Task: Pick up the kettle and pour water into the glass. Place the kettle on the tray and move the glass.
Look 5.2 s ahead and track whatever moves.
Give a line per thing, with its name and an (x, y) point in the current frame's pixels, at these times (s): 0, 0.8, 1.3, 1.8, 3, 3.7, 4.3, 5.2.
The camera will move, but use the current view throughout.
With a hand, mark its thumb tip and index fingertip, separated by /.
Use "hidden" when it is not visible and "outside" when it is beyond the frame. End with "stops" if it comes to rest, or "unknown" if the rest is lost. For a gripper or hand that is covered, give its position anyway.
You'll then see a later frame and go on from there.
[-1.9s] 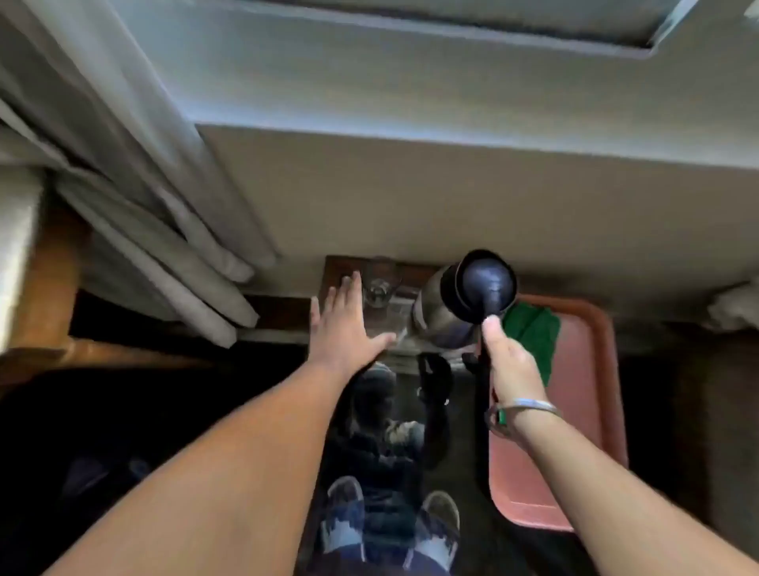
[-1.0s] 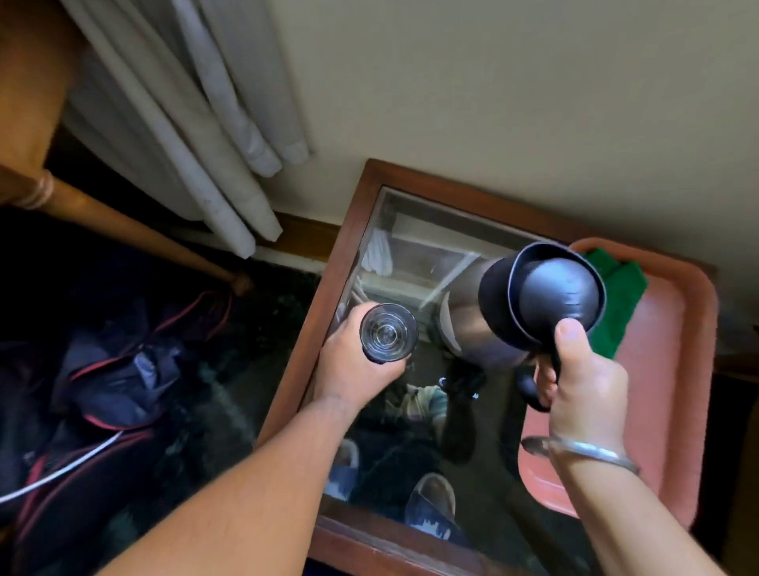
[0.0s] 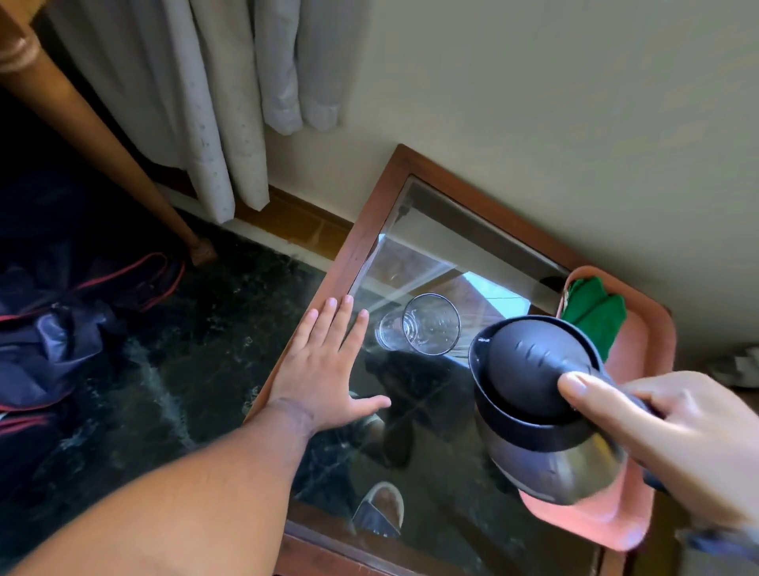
steel kettle with black lid: (546, 410) (537, 370) (550, 360) (567, 366) (593, 361) (583, 382) (546, 409) (591, 253)
clear drinking glass: (420, 327) (420, 327) (420, 327) (420, 327) (420, 327) (420, 327) (420, 327) (478, 205)
left hand: (391, 397)/(361, 309) (392, 397)/(362, 310) (392, 398)/(361, 311) (392, 398)/(361, 310) (391, 398)/(360, 310) (392, 398)/(360, 309) (428, 376)/(390, 273) (500, 239)/(481, 173)
right hand: (562, 384)/(611, 461) (499, 322)/(586, 399) (507, 337)/(616, 384) (513, 354)/(631, 392) (528, 347)/(669, 386) (549, 348)/(668, 405) (647, 393)/(630, 491) (665, 246)/(610, 315)

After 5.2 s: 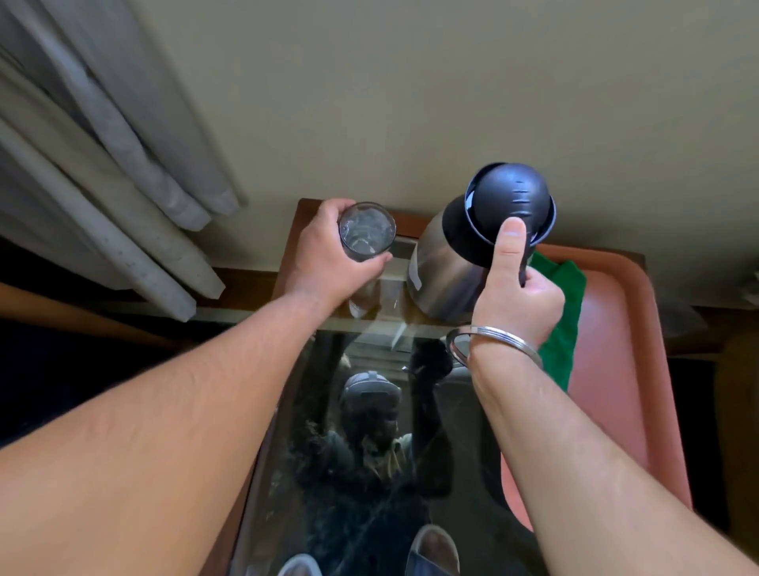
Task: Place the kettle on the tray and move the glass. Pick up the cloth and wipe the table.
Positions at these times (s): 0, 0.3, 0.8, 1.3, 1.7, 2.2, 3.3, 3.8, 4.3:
green cloth: (565, 311) (565, 311) (545, 336) (489, 462) (425, 388) (381, 351) (418, 555) (391, 403) (453, 388)
left hand: (394, 258)/(353, 205) (397, 247)/(359, 198) (362, 300)/(318, 245) (318, 457)/(276, 388) (320, 460)/(275, 390) (320, 462)/(266, 388) stops
right hand: (513, 219)/(497, 303) (550, 227)/(483, 286) (543, 360)/(545, 373) (511, 484)/(495, 434) (396, 427)/(421, 383) (383, 387)/(378, 342) outside/(391, 564) (387, 448)/(374, 402) (427, 412)/(440, 368)

